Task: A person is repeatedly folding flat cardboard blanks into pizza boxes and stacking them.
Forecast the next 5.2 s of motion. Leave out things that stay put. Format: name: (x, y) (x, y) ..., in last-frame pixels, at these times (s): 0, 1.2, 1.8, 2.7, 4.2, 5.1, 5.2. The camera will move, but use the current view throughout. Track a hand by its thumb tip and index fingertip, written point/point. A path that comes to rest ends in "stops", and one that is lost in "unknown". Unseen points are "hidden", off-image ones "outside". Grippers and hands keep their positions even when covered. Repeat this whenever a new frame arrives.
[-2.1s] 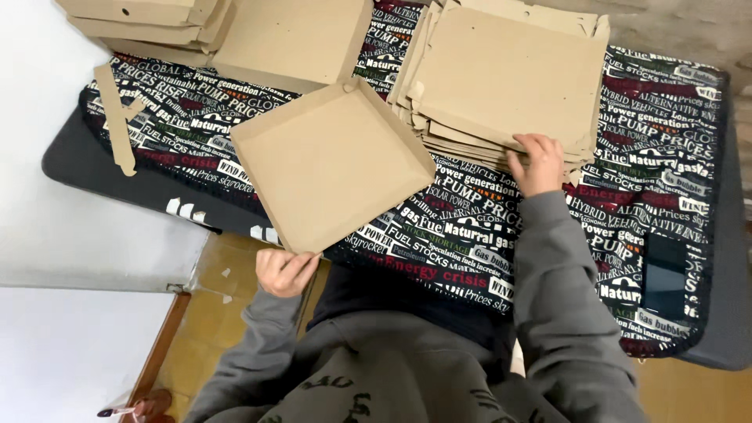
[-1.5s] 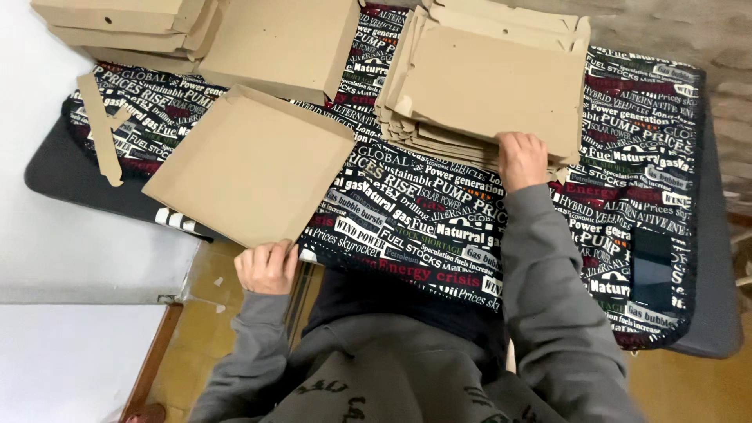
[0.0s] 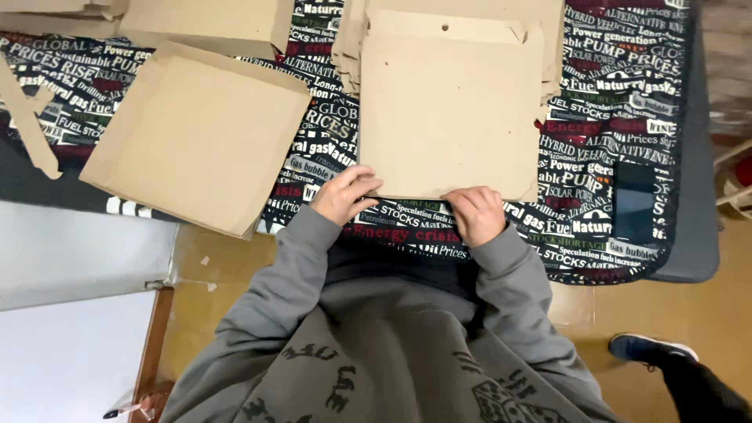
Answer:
cardboard pizza box blank: (450, 108) (421, 183) (413, 182) (417, 179) (411, 186) (417, 199) (418, 193)
left hand: (379, 198)/(380, 184) (325, 246)/(320, 247) (325, 244)/(319, 244) (328, 249)/(325, 245) (361, 65)/(354, 77) (351, 111)/(346, 108) (353, 105)/(349, 99)
right hand: (452, 202)/(445, 198) (520, 113)/(520, 107) (511, 99)/(519, 97) (525, 103)/(520, 99) (513, 109)/(498, 109) stops

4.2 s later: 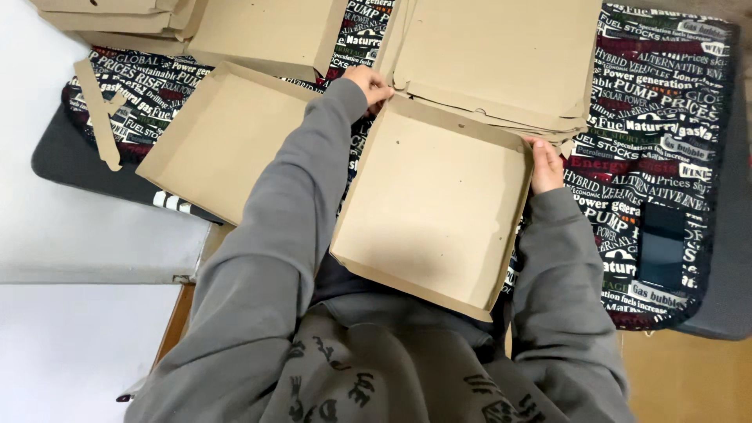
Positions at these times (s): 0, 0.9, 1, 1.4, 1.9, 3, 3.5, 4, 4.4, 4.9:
folded cardboard pizza box half: (229, 141) (229, 141) (229, 141) (229, 141) (239, 145) (476, 206) (439, 218) (440, 209) (453, 203) (421, 227)
cardboard pizza box blank: (431, 206) (436, 219) (438, 213) (436, 210) (438, 212) (438, 212) (438, 212) (457, 155) (475, 104) (432, 124)
left hand: (393, 90)/(385, 100) (380, 131)/(376, 128) (383, 125)/(380, 120) (311, 167)/(304, 137) (288, 226)/(279, 224) (369, 285)/(358, 271) (352, 273)/(345, 269) (357, 256)/(342, 238) (364, 277)/(347, 244) (328, 175)/(336, 149)
right hand: (537, 140)/(523, 139) (536, 137)/(525, 141) (541, 141)/(527, 137) (534, 143)/(533, 138) (552, 159)/(558, 149) (550, 304)/(562, 285) (514, 290)/(527, 276) (521, 278)/(526, 264) (536, 284)/(536, 265) (519, 286)/(518, 265)

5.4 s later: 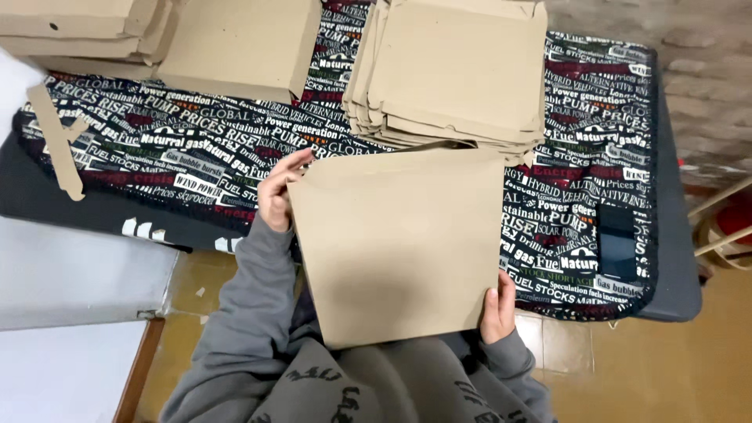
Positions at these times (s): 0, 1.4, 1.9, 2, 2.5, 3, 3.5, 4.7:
folded cardboard pizza box half: (399, 244) (386, 258) (350, 138) (305, 97) (241, 36) (236, 23) (231, 34) (231, 34)
cardboard pizza box blank: (456, 68) (456, 68) (456, 68) (456, 68) (456, 68) (456, 68) (456, 53) (438, 134)
left hand: (275, 203)/(305, 191) (295, 195)/(301, 171) (225, 137)/(225, 125) (188, 122)/(180, 114) (198, 75)/(145, 109) (298, 78)/(274, 62) (362, 106)/(371, 92) (370, 196)/(370, 194)
right hand: (496, 291)/(497, 270) (481, 283)/(476, 255) (506, 204)/(497, 181) (494, 215)/(490, 195) (482, 230)/(481, 213) (476, 233)/(473, 218) (473, 233)/(469, 218) (431, 203)/(444, 205)

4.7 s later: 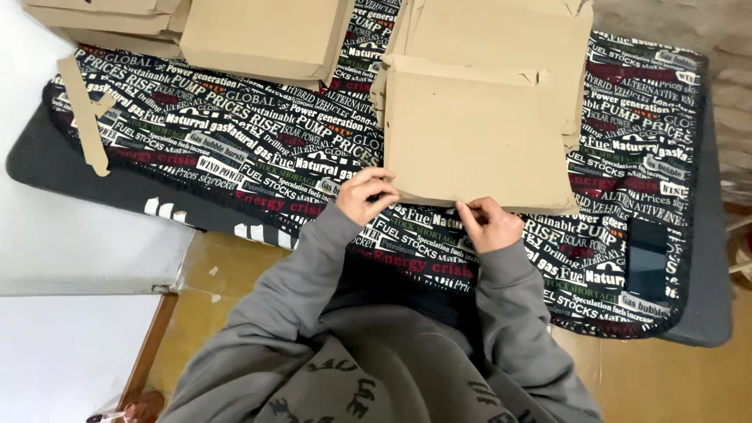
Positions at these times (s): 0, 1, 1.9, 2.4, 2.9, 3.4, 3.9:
cardboard pizza box blank: (476, 135) (441, 202) (436, 221) (437, 221) (439, 217) (441, 206) (445, 213)
left hand: (397, 194)/(398, 192) (341, 252)/(341, 255) (334, 265)/(334, 266) (336, 263)/(336, 266) (339, 264)/(338, 267) (349, 265)/(349, 264) (360, 120)/(362, 112)
right hand: (459, 206)/(472, 208) (545, 171)/(546, 172) (547, 168)/(548, 165) (547, 160)/(534, 152) (547, 156)/(536, 154) (538, 181)/(535, 176) (527, 203)/(530, 181)

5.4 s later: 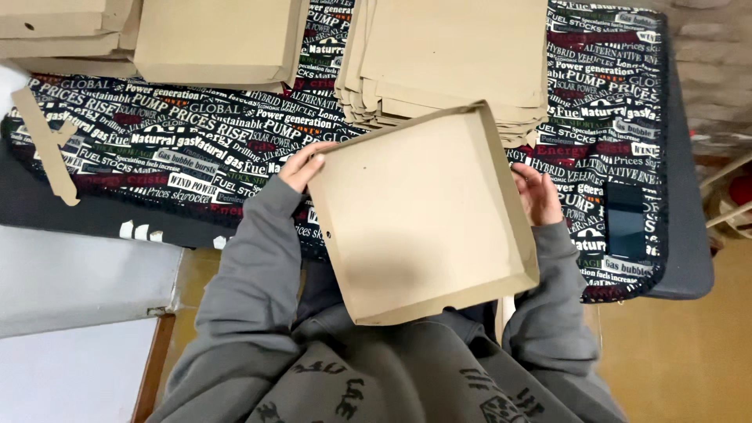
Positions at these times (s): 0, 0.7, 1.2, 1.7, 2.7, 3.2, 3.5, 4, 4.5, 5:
cardboard pizza box blank: (421, 214) (421, 170) (420, 166) (420, 172) (246, 173) (216, 160) (204, 157) stops
cardboard pizza box blank: (456, 42) (456, 42) (456, 42) (456, 42) (456, 42) (456, 42) (456, 42) (455, 37) (456, 80) (430, 141)
left hand: (323, 158)/(336, 145) (305, 174)/(306, 157) (303, 176)/(304, 157) (308, 181)/(307, 166) (131, 213)/(147, 212) (115, 185)/(89, 185) (339, 109)/(335, 93) (398, 85)/(401, 87) (388, 169)/(397, 167) (376, 191)/(389, 185)
right hand: (549, 175)/(517, 164) (546, 168)/(542, 156) (552, 163)/(538, 148) (542, 126)/(527, 118) (521, 190)/(514, 178) (509, 197)/(504, 184) (507, 198)/(504, 184) (505, 196)/(502, 184) (525, 190)/(581, 174) (465, 237)/(465, 222)

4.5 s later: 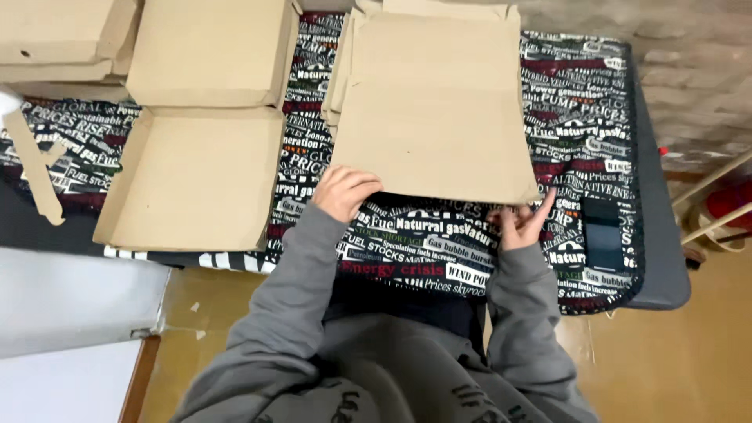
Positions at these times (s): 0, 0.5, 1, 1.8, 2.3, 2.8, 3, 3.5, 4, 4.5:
cardboard pizza box blank: (194, 179) (194, 179) (194, 179) (194, 179) (194, 179) (194, 179) (187, 178) (207, 157) (434, 142) (455, 177)
cardboard pizza box blank: (432, 106) (411, 162) (427, 157) (425, 165) (407, 176) stops
left hand: (371, 189)/(379, 188) (360, 211)/(372, 205) (401, 245)/(393, 244) (386, 247)/(386, 245) (340, 241)/(338, 240) (292, 241)/(264, 225) (264, 236)/(254, 237) (255, 307)/(247, 300) (255, 281)/(259, 228) (356, 248)/(338, 237)
right hand: (504, 208)/(555, 192) (447, 254)/(446, 240) (424, 240)/(423, 238) (400, 256)/(400, 241) (510, 242)/(508, 229) (488, 248)/(492, 234) (492, 248)/(494, 234) (491, 260)/(492, 245) (487, 275)/(488, 250) (498, 278)/(511, 267)

